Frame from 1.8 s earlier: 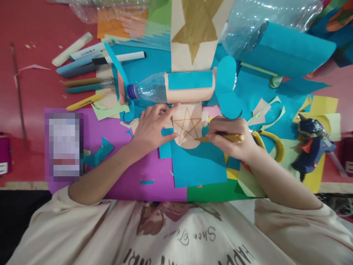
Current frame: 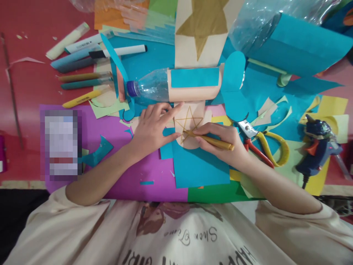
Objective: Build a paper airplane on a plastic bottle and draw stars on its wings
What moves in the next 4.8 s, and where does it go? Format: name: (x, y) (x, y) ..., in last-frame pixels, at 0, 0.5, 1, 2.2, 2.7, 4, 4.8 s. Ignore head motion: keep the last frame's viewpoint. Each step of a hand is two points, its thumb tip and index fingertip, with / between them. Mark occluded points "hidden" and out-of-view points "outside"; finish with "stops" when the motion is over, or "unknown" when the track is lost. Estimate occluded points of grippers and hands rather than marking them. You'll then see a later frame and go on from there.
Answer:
gold marker pen: (211, 140) (208, 148) (212, 138) (215, 140) (212, 141) (214, 137) (216, 141)
right hand: (195, 139)/(194, 140) (193, 149)/(192, 150) (196, 136)/(196, 137) (197, 139)/(196, 140) (196, 140)/(196, 141) (198, 135)/(197, 137) (200, 139)/(199, 142)

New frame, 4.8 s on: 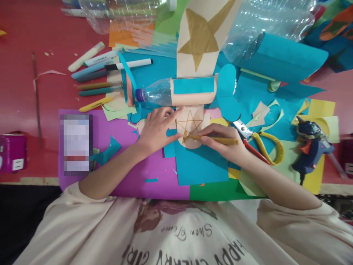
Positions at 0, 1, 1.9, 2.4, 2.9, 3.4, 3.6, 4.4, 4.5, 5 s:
gold marker pen: (213, 139) (210, 138) (212, 137) (212, 140) (212, 137) (214, 138) (213, 138) (214, 138) (213, 139) (221, 131)
right hand: (199, 137)/(198, 140) (198, 139)/(198, 139) (199, 136)/(200, 137) (200, 139)/(199, 142) (199, 137)/(200, 137) (200, 137)/(200, 139) (199, 136)/(200, 138) (201, 137)/(202, 139) (201, 137)/(202, 140) (206, 131)/(203, 130)

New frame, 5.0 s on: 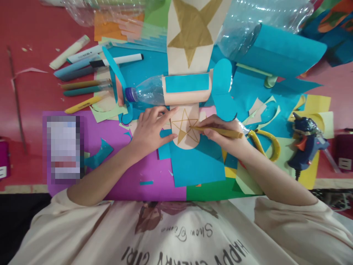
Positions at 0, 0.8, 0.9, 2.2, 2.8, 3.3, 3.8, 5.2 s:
right hand: (202, 131)/(198, 131) (196, 134)/(199, 139) (196, 135)/(199, 139) (197, 135)/(204, 140) (197, 133)/(203, 138) (196, 131)/(202, 136) (199, 133)/(208, 140) (200, 130)/(206, 136)

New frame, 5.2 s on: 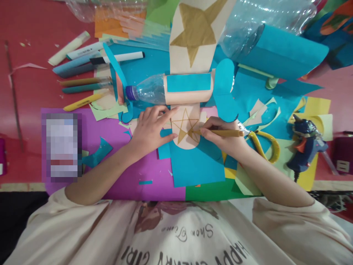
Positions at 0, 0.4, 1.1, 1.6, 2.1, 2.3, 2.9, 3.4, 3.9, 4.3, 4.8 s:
right hand: (201, 130)/(207, 136) (203, 130)/(210, 137) (203, 130)/(206, 136) (204, 133)/(208, 140) (202, 132)/(208, 139) (205, 125)/(203, 129) (199, 129)/(203, 135) (199, 134)/(207, 141) (201, 130)/(205, 136) (200, 135)/(208, 141) (201, 132)/(208, 137)

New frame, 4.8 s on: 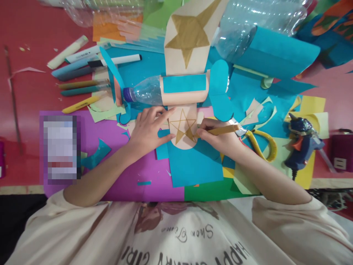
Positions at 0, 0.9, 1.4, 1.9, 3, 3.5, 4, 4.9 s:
gold marker pen: (216, 131) (216, 132) (216, 131) (223, 129) (204, 133) (207, 128) (205, 132) (205, 130)
right hand: (198, 132)/(206, 137) (198, 136)/(205, 140) (200, 135)/(205, 140) (197, 126)/(202, 131) (190, 134)/(187, 131) (193, 129)/(194, 126) (191, 133)/(189, 130) (192, 131)/(191, 128)

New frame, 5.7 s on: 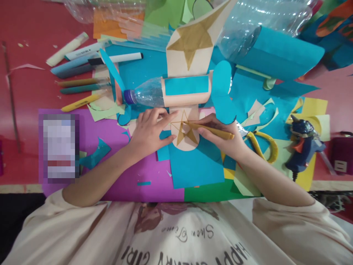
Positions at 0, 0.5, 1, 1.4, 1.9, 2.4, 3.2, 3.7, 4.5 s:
gold marker pen: (210, 130) (208, 130) (207, 134) (207, 138) (208, 131) stops
right hand: (196, 131)/(195, 128) (195, 130)/(193, 128) (195, 134)/(192, 131) (194, 138)/(192, 138) (195, 130)/(193, 127) (195, 133)/(193, 131) stops

